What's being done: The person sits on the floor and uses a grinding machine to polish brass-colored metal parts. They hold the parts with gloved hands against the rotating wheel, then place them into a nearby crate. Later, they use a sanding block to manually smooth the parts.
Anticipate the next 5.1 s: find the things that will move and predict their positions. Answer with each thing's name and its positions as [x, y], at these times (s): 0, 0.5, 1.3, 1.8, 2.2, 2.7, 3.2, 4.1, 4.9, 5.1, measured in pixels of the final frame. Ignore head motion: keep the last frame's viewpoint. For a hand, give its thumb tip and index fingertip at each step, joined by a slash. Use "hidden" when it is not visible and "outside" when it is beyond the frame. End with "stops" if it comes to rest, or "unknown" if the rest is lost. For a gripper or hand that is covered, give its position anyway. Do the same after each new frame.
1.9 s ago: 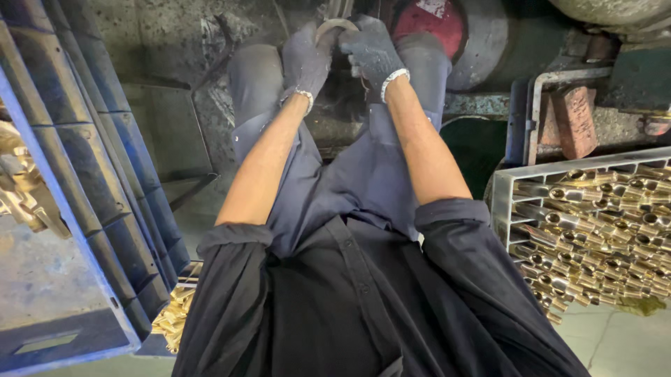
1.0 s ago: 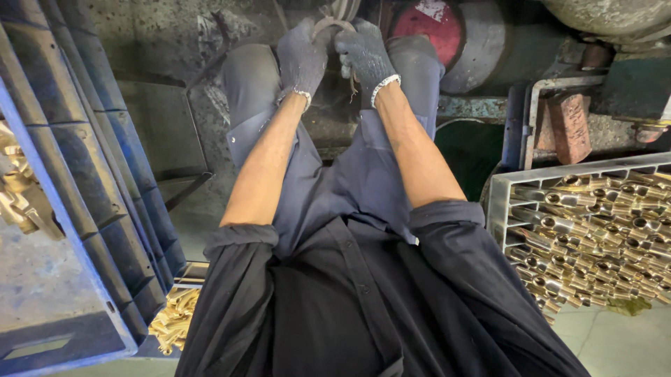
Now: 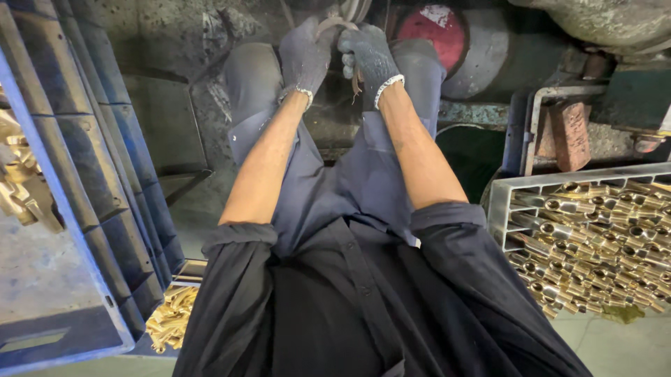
left hand: [334, 25]/[318, 33] [331, 27]/[321, 28] [328, 26]/[318, 27] [331, 29]/[319, 32] [329, 30]/[319, 30] [331, 32]/[322, 28] [331, 26]/[324, 16] [333, 31]/[326, 15] [334, 31]/[326, 23] [332, 30]/[325, 27]

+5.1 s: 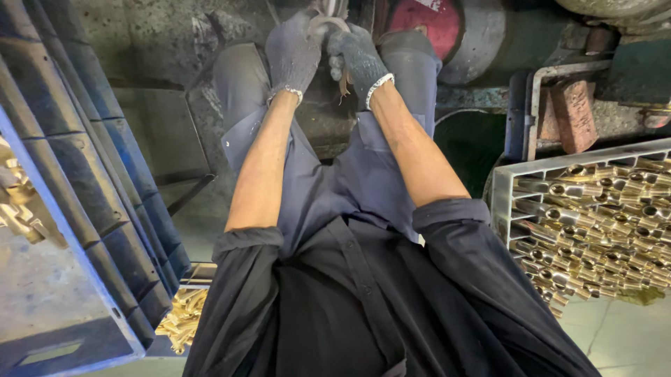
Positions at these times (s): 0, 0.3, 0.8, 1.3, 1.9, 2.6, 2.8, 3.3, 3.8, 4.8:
left hand: [316, 28]/[310, 25] [321, 23]/[312, 9] [317, 23]/[313, 10] [316, 26]/[310, 9] [317, 28]/[310, 15] [316, 27]/[309, 13] [315, 26]/[308, 10] [314, 24]/[308, 14] [316, 21]/[311, 6] [326, 30]/[322, 21]
right hand: [333, 39]/[330, 33] [332, 36]/[329, 30] [331, 37]/[326, 30] [329, 36]/[326, 27] [330, 40]/[327, 35] [332, 34]/[332, 34] [337, 27]/[335, 37] [337, 21]/[337, 35] [336, 23]/[336, 31] [346, 29]/[346, 33]

